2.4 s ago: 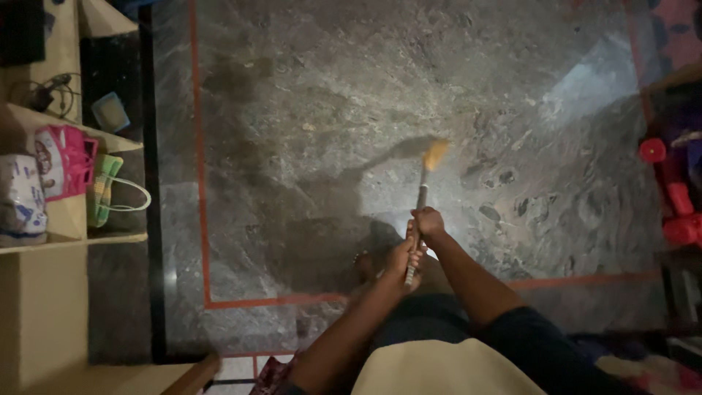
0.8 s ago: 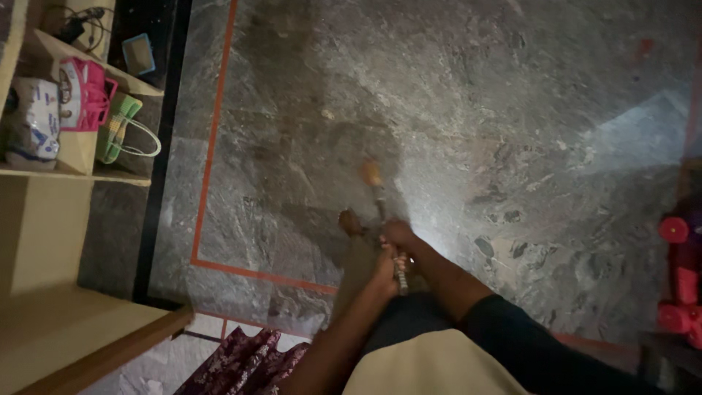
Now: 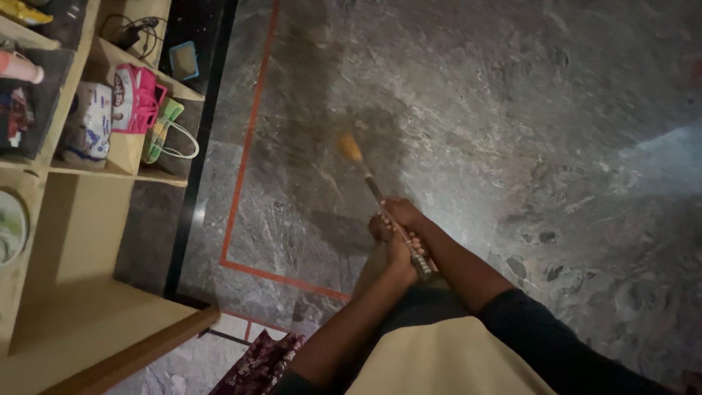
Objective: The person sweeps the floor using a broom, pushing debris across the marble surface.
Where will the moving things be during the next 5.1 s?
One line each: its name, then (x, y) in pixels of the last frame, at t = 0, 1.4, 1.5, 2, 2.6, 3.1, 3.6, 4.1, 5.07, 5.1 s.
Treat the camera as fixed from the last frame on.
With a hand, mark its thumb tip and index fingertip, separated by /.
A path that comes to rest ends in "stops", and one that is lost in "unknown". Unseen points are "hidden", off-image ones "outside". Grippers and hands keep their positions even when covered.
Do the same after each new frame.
broom with yellow bristles: (375, 191) (417, 165) (428, 160) (372, 126) (427, 149) (355, 133) (411, 124) (364, 116) (373, 93) (374, 93)
left hand: (395, 228)/(411, 234) (404, 182)/(409, 195) (411, 172)/(416, 189) (372, 162)/(383, 174) (401, 177)/(407, 191) (359, 168)/(372, 177) (390, 155)/(391, 164) (373, 140)/(380, 146) (381, 115)/(389, 121) (382, 116)/(389, 121)
right hand: (383, 201)/(381, 203) (403, 190)/(406, 185) (413, 176)/(418, 178) (375, 140)/(373, 141) (417, 164)/(413, 167) (358, 149)/(356, 152) (396, 141)/(400, 146) (366, 127)/(370, 135) (374, 100)/(375, 111) (374, 102)/(376, 112)

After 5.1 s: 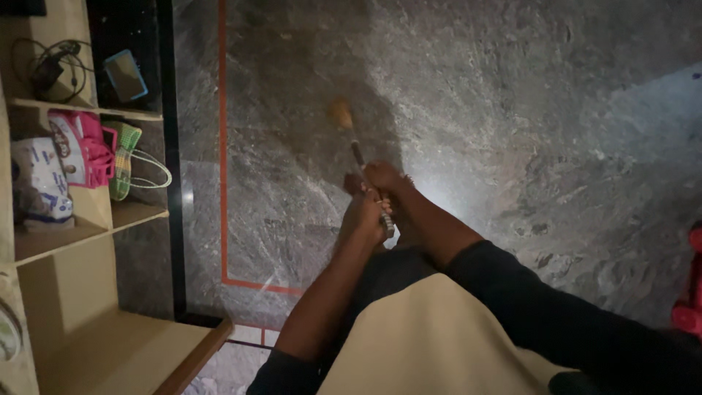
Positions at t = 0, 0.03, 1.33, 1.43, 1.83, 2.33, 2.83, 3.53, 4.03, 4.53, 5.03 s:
broom with yellow bristles: (360, 158) (361, 158) (381, 124) (387, 110) (317, 74) (377, 91) (294, 56) (349, 9) (326, 35) outside outside
left hand: (372, 187)/(381, 192) (373, 187)/(381, 192) (359, 144)/(366, 154) (365, 138)/(371, 148) (326, 114)/(334, 121) (351, 112)/(353, 119) (304, 105)/(313, 108) (323, 56)/(330, 66) (328, 69)/(334, 74) (346, 27)/(355, 43) (333, 11)/(339, 17)
right hand: (361, 165)/(364, 173) (362, 167)/(365, 174) (368, 155)/(376, 151) (368, 145)/(377, 141) (323, 92)/(325, 105) (362, 126)/(369, 123) (301, 81)/(307, 84) (331, 46)/(339, 46) (323, 54)/(333, 53) outside/(351, 9) (330, 18)/(338, 24)

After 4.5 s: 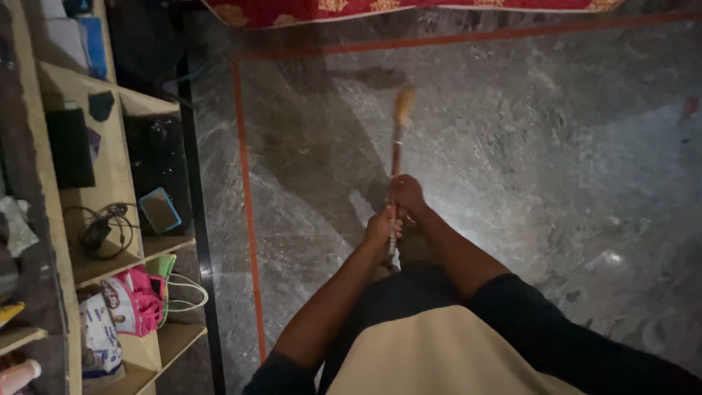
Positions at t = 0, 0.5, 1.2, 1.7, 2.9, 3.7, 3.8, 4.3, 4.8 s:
broom with yellow bristles: (396, 162) (374, 171) (358, 136) (404, 146) (369, 90) (377, 84) (367, 65) (346, 73) (387, 38)
left hand: (391, 207)/(400, 217) (379, 199)/(385, 204) (379, 179)/(391, 186) (373, 174)/(377, 184) (353, 126)/(359, 136) (355, 116)/(360, 124) (352, 105)/(359, 118) (353, 107)/(355, 108) (374, 75)/(381, 84)
right hand: (389, 181)/(389, 185) (370, 191)/(376, 193) (365, 153)/(362, 162) (382, 162)/(383, 172) (366, 106)/(366, 112) (374, 87)/(375, 96) (368, 78)/(369, 86) (348, 92)/(354, 101) (376, 66)/(381, 70)

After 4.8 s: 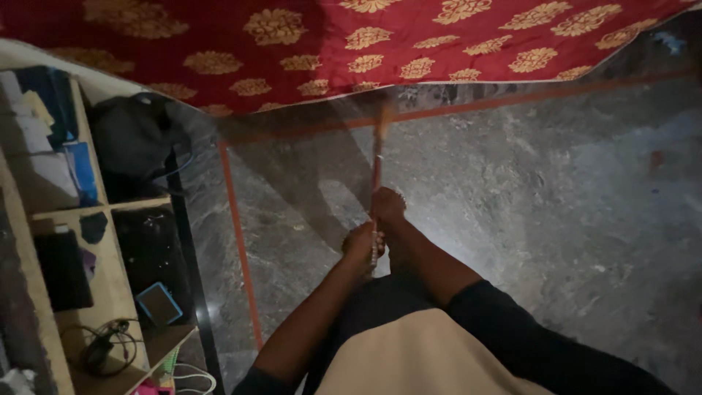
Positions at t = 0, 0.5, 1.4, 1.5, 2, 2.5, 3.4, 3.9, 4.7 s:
broom with yellow bristles: (377, 176) (373, 173) (409, 163) (433, 168) (539, 162) (542, 179) (532, 259) (496, 311) (469, 339)
left hand: (370, 221)/(378, 227) (375, 208)/(383, 213) (406, 196)/(412, 204) (421, 190)/(425, 204) (482, 185)/(481, 196) (478, 180)/(466, 191) (482, 238)/(464, 241) (455, 285)/(438, 284) (448, 297)/(432, 291)
right hand: (369, 197)/(373, 197) (371, 193)/(374, 192) (405, 194)/(408, 192) (418, 182)/(422, 194) (511, 169)/(492, 176) (509, 175)/(497, 175) (510, 242)/(493, 236) (479, 297)/(469, 284) (459, 319)/(450, 303)

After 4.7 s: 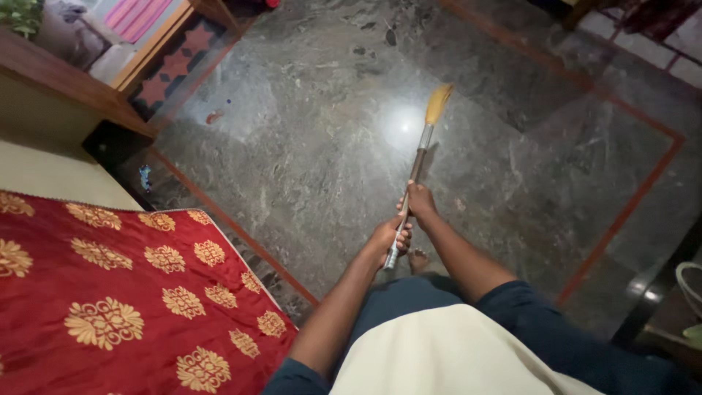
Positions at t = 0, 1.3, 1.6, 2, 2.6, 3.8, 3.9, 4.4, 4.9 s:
broom with yellow bristles: (417, 168) (475, 242) (491, 267) (503, 283) (472, 318) (401, 264) (393, 253) (456, 261) (414, 231)
left hand: (401, 214)/(407, 226) (430, 273)/(428, 288) (448, 295)/(446, 311) (462, 311)/(458, 326) (445, 331)/(450, 336) (421, 296)/(422, 299) (409, 285)/(415, 291) (415, 274)/(410, 287) (406, 257)/(408, 264)
right hand: (410, 181)/(405, 194) (456, 248)/(445, 254) (472, 270)/(459, 274) (486, 287)/(473, 290) (464, 312)/(448, 311) (406, 265)/(401, 271) (394, 257)/(391, 261) (438, 263)/(434, 262) (410, 237)/(405, 242)

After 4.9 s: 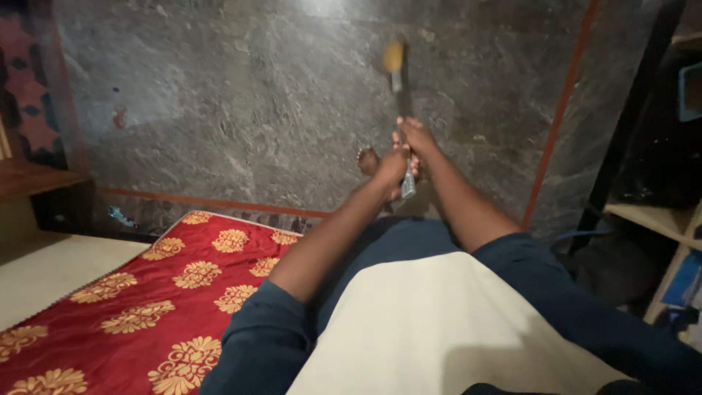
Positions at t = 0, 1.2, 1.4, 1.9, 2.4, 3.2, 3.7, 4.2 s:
broom with yellow bristles: (401, 113) (429, 41) (485, 46) (417, 66) (522, 10) outside outside outside
left hand: (409, 146)/(415, 153) (424, 97)/(428, 104) (467, 97)/(469, 100) (436, 102)/(446, 108) (492, 64)/(497, 71) (448, 40)/(457, 47) (485, 21)/(496, 37) (430, 25)/(440, 32)
right hand: (401, 121)/(399, 129) (418, 68)/(423, 61) (471, 67)/(469, 69) (415, 86)/(412, 91) (500, 39)/(496, 45) (433, 19)/(433, 23) (493, 5)/(492, 8) (408, 18)/(408, 19)

